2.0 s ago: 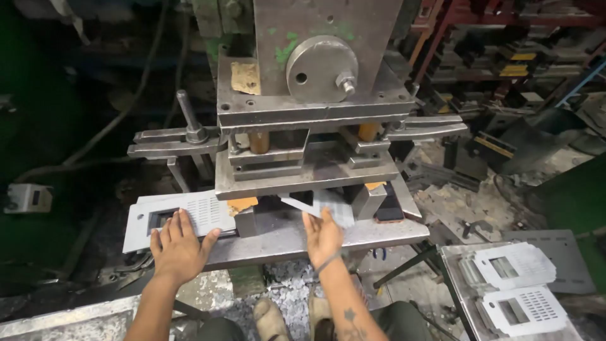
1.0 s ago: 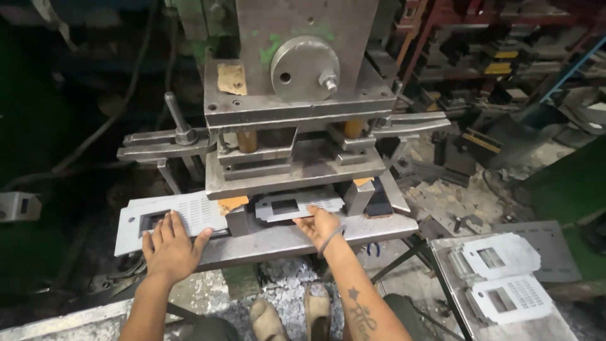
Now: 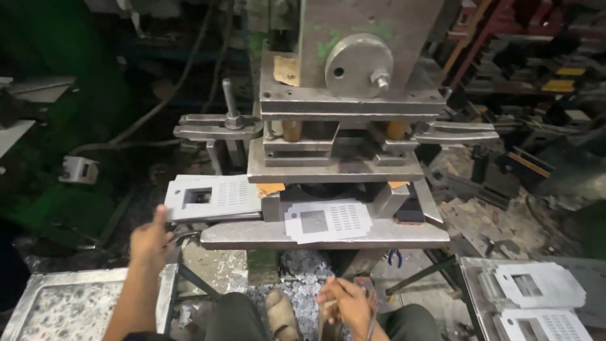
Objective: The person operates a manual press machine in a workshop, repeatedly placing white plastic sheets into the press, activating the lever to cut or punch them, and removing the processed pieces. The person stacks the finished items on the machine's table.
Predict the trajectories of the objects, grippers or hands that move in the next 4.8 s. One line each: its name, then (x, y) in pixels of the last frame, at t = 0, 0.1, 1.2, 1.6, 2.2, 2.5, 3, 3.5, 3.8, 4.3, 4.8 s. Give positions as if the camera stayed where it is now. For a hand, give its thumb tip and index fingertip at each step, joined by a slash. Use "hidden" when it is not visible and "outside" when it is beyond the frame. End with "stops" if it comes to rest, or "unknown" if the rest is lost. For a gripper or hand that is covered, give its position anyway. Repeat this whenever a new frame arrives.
white slotted sheet: (212, 196) (209, 198) (152, 222) (330, 183) hidden hidden hidden hidden (338, 203) (327, 224) (327, 224)
white slotted sheet: hidden hidden (217, 197) (217, 197) (217, 197) (217, 197) (217, 197) (213, 203) (174, 227) (333, 184) (330, 160)
left hand: (160, 212)/(163, 223) (162, 212)/(168, 226) (88, 256)/(95, 252) (269, 201)/(282, 202) (209, 226)/(217, 221) (135, 255)/(139, 255) (153, 252)/(156, 251) (163, 244)/(169, 245) (112, 270)/(121, 269) (264, 199)/(274, 200) (250, 201)/(258, 201)
right hand: (332, 280)/(325, 289) (332, 285)/(325, 291) (331, 289)/(324, 297) (341, 213)/(327, 216) (340, 150)/(338, 149) (341, 154)/(340, 152) (340, 152)/(339, 151) (344, 153)/(340, 153) (354, 232)/(349, 231) (332, 230)/(320, 233) (343, 152)/(337, 156)

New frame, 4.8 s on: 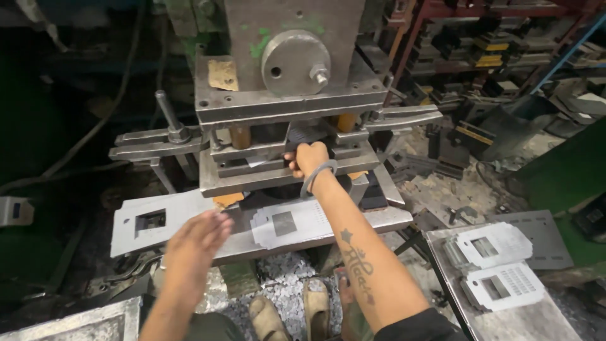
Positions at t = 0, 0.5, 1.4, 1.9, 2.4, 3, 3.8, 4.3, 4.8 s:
white slotted sheet: (284, 159) hidden hidden hidden (302, 215) (294, 225) (294, 225) (294, 225) hidden
white slotted sheet: (166, 218) (166, 218) (159, 223) (144, 243) (118, 257) (303, 153) hidden hidden (301, 216)
white slotted sheet: hidden hidden hidden hidden (176, 213) (176, 213) (176, 213) (173, 216) (191, 255)
left hand: (206, 214)/(216, 212) (155, 225)/(160, 224) (115, 265)/(123, 273) (96, 294)/(106, 292) (69, 306)/(83, 300) (231, 183)/(246, 184) (172, 257)/(155, 225) (152, 265)/(154, 224) (151, 270)/(124, 232)
right hand: (300, 147)/(295, 152) (300, 142)/(297, 143) (299, 146)/(298, 148) (304, 147)/(298, 145) (327, 234)/(322, 238) (298, 159)/(291, 160) (302, 146)/(296, 146) (307, 145)/(300, 143) (328, 235)/(322, 242)

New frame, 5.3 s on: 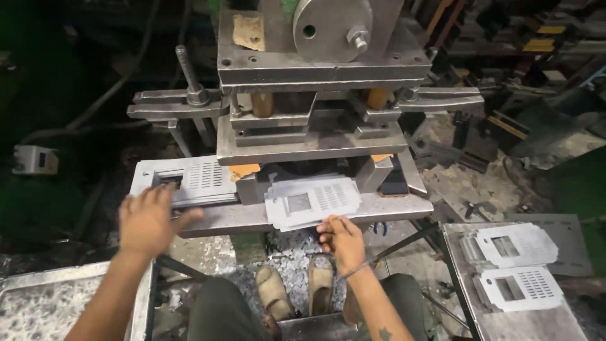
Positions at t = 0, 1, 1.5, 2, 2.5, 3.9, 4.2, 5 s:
white slotted sheet: (227, 225) (265, 222) hidden hidden hidden (311, 197) stops
white slotted sheet: (184, 178) (184, 178) (184, 178) (184, 178) (184, 178) (183, 199) (222, 230) (334, 111)
left hand: (200, 215)/(170, 183) (231, 274)/(229, 235) (209, 212)/(186, 178) (204, 221)/(183, 179) (184, 208)/(182, 178) (162, 217)/(163, 200) (219, 270)/(219, 242) (204, 218)/(185, 179)
right hand: (333, 218)/(326, 223) (268, 248)/(260, 247) (333, 133)/(329, 131) (331, 120)/(323, 122) (326, 125)/(322, 121) (327, 216)/(322, 228) (275, 255)/(263, 246) (333, 135)/(324, 137)

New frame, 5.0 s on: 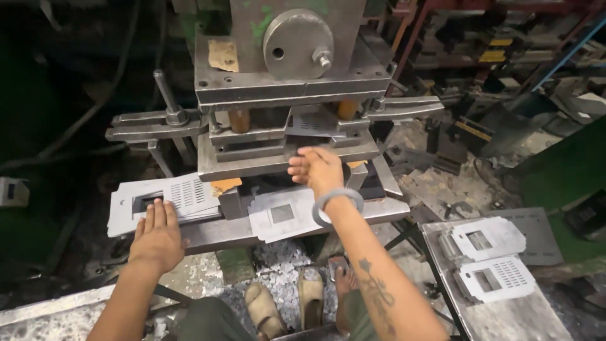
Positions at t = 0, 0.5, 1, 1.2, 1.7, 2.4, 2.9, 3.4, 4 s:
white slotted sheet: (308, 128) hidden hidden hidden hidden (293, 213) stops
white slotted sheet: (163, 202) (163, 202) (163, 202) (163, 202) (169, 202) (215, 245) (301, 175) (296, 142) hidden
left hand: (187, 242)/(166, 203) (187, 241)/(164, 205) (171, 234)/(166, 206) (167, 231)/(167, 206) (158, 233)/(165, 210) (200, 293)/(193, 272) (185, 216)/(167, 195) (187, 242)/(162, 203) (189, 242)/(163, 204)
right hand: (309, 150)/(301, 153) (309, 138)/(304, 136) (303, 137)/(301, 137) (305, 141)/(300, 139) (305, 138)/(301, 134) (296, 249)/(290, 249) (329, 186)/(325, 183) (291, 149)/(287, 153) (300, 141)/(298, 137)

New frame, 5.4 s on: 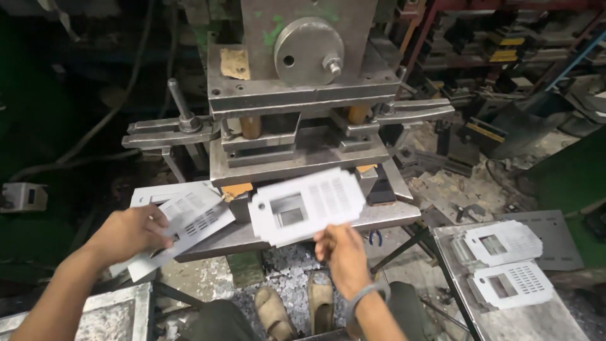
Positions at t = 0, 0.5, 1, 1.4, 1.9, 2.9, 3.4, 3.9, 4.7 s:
white slotted sheet: (175, 220) (265, 277) (314, 147) hidden hidden hidden (300, 168) (306, 216) (306, 215)
white slotted sheet: (189, 235) (176, 277) (242, 298) stops
white slotted sheet: hidden (184, 206) (184, 206) (184, 206) (184, 206) (183, 208) (176, 220) (174, 225) (148, 234)
left hand: (166, 246)/(161, 227) (268, 323)/(264, 295) (191, 244)/(182, 210) (188, 243)/(184, 211) (192, 248)/(183, 211) (193, 238)/(175, 219) (193, 243)/(175, 238) (119, 250)/(125, 260) (88, 266)/(105, 281)
right hand: (332, 225)/(326, 230) (281, 286)/(271, 279) (330, 142)/(325, 145) (315, 141)/(308, 146) (319, 145)/(314, 144) (318, 146)/(310, 143) (325, 183)/(322, 191) (324, 234)/(318, 248) (314, 267)/(308, 279)

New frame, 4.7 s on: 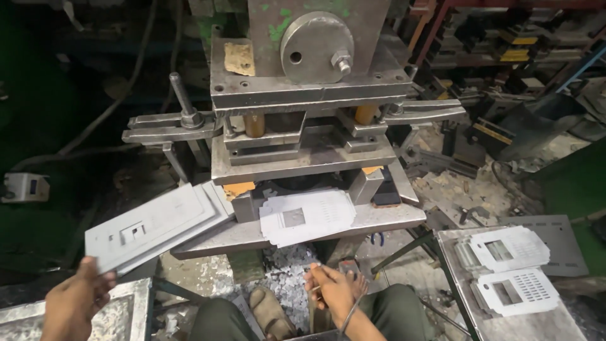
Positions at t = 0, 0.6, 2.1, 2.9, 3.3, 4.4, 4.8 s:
white slotted sheet: (149, 228) (238, 193) hidden (311, 211) (305, 221) stops
white slotted sheet: hidden (149, 230) (154, 232) (163, 223) (313, 163) hidden hidden
white slotted sheet: hidden hidden hidden hidden (160, 231) (156, 232) (137, 243)
left hand: (88, 259)/(105, 274) (164, 228)/(182, 230) (95, 269)/(110, 275) (89, 260)/(100, 259) (256, 177)/(268, 182) (107, 269)/(110, 274) (89, 284)/(98, 279)
right hand: (315, 267)/(308, 279) (309, 243)/(296, 251) (321, 146)/(319, 140) (335, 228)/(326, 234) (327, 196)/(317, 192) (322, 144)/(319, 141) (320, 134)/(316, 135)

